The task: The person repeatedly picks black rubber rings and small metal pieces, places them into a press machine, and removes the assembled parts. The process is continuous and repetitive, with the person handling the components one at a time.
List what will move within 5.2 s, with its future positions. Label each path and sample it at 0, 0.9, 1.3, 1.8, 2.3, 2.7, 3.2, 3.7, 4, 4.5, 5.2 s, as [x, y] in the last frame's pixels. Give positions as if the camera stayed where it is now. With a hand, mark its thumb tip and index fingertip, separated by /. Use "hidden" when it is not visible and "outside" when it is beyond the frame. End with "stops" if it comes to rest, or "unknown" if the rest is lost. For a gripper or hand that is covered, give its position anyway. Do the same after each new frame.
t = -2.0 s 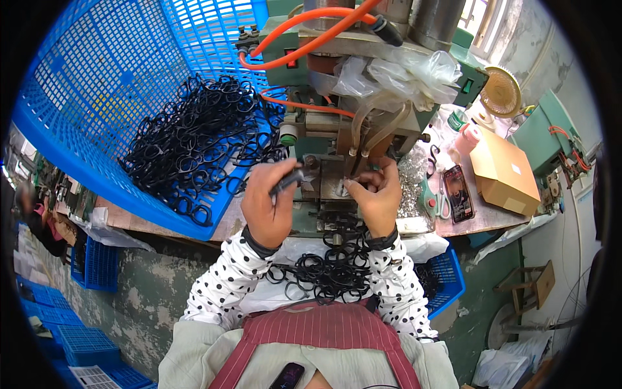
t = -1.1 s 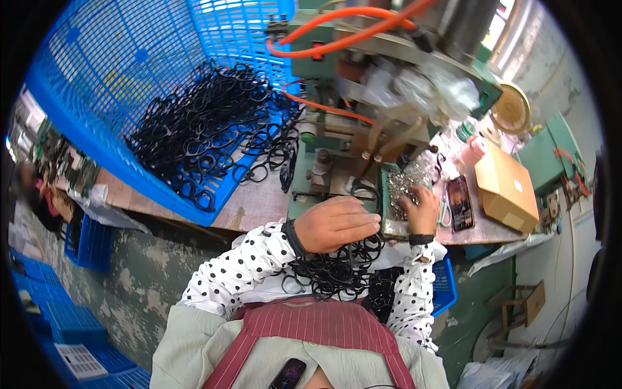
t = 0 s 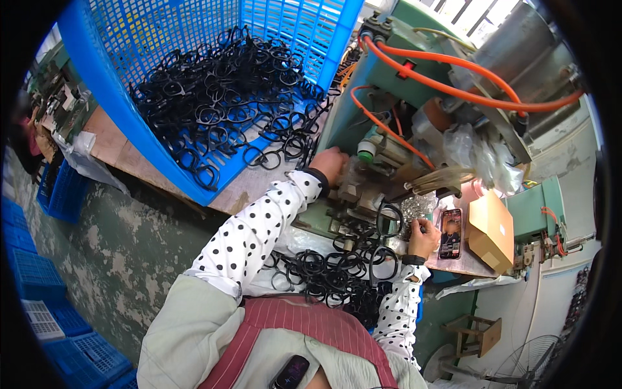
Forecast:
black plastic eyeglass frame: hidden hidden hidden hidden hidden [270, 162] [342, 166] [365, 149] [369, 152] [370, 178] [377, 235]
left hand: [342, 169]/[342, 162] [286, 141]/[305, 134] [291, 142]/[308, 133] [311, 181]/[324, 178] [299, 148]/[297, 138] [266, 157]/[260, 152] [336, 166]/[335, 156] [364, 148]/[362, 147] [368, 151]/[365, 147] [372, 184]/[375, 175] [377, 222]/[382, 221]
right hand: [414, 222]/[417, 224] [417, 221]/[419, 220] [418, 221]/[419, 217] [419, 219]/[420, 218] [414, 219]/[416, 218] [416, 219]/[418, 216] [397, 202]/[401, 200] [379, 194]/[403, 189] [385, 193]/[410, 189] [383, 195]/[406, 185] [400, 222]/[408, 219]

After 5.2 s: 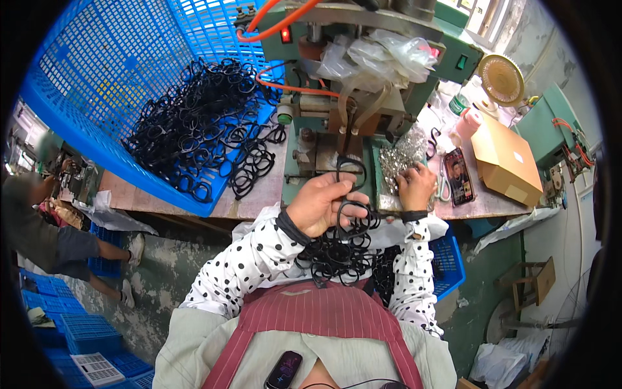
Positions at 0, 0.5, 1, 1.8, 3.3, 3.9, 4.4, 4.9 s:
black plastic eyeglass frame: hidden hidden hidden [267, 156] [353, 197] [354, 199] [354, 199] hidden
black plastic eyeglass frame: hidden hidden hidden hidden hidden [256, 155] [276, 156] [290, 136]
pile of black eyeglass frames: [335, 256] [326, 253] [383, 273] hidden hidden hidden hidden hidden
left hand: [344, 181]/[354, 180] [306, 273]/[290, 252] [338, 241]/[338, 238] [268, 159]/[265, 153] [341, 208]/[357, 198] [258, 173]/[259, 169] [269, 151]/[270, 144] [295, 138]/[291, 125]
right hand: [398, 179]/[405, 174] [411, 168]/[412, 165] [417, 172]/[418, 168] [348, 154]/[366, 133] [411, 172]/[413, 168] [413, 174]/[414, 169] [395, 164]/[397, 159] [352, 159]/[365, 146]

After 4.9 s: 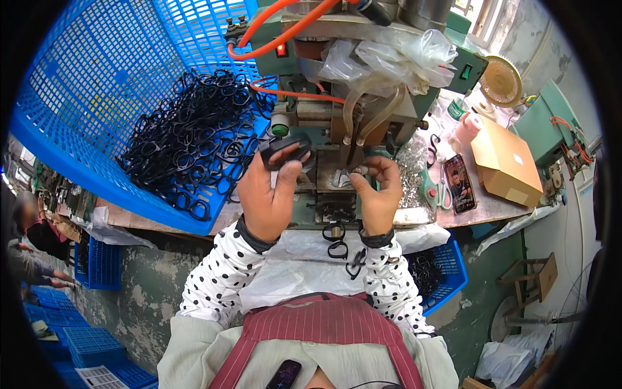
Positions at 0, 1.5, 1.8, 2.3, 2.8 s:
black plastic eyeglass frame: [289, 153] [359, 218] [359, 218] [359, 218] hidden
black plastic eyeglass frame: hidden hidden hidden [249, 177] [277, 169]
left hand: [295, 160]/[289, 145] [253, 145]/[255, 138] [244, 167]/[252, 159] [249, 156]/[250, 149] [262, 170]/[259, 159]
right hand: [353, 175]/[367, 161] [414, 183]/[415, 181] [417, 183]/[417, 180] [402, 179]/[403, 173] [357, 178]/[362, 170]

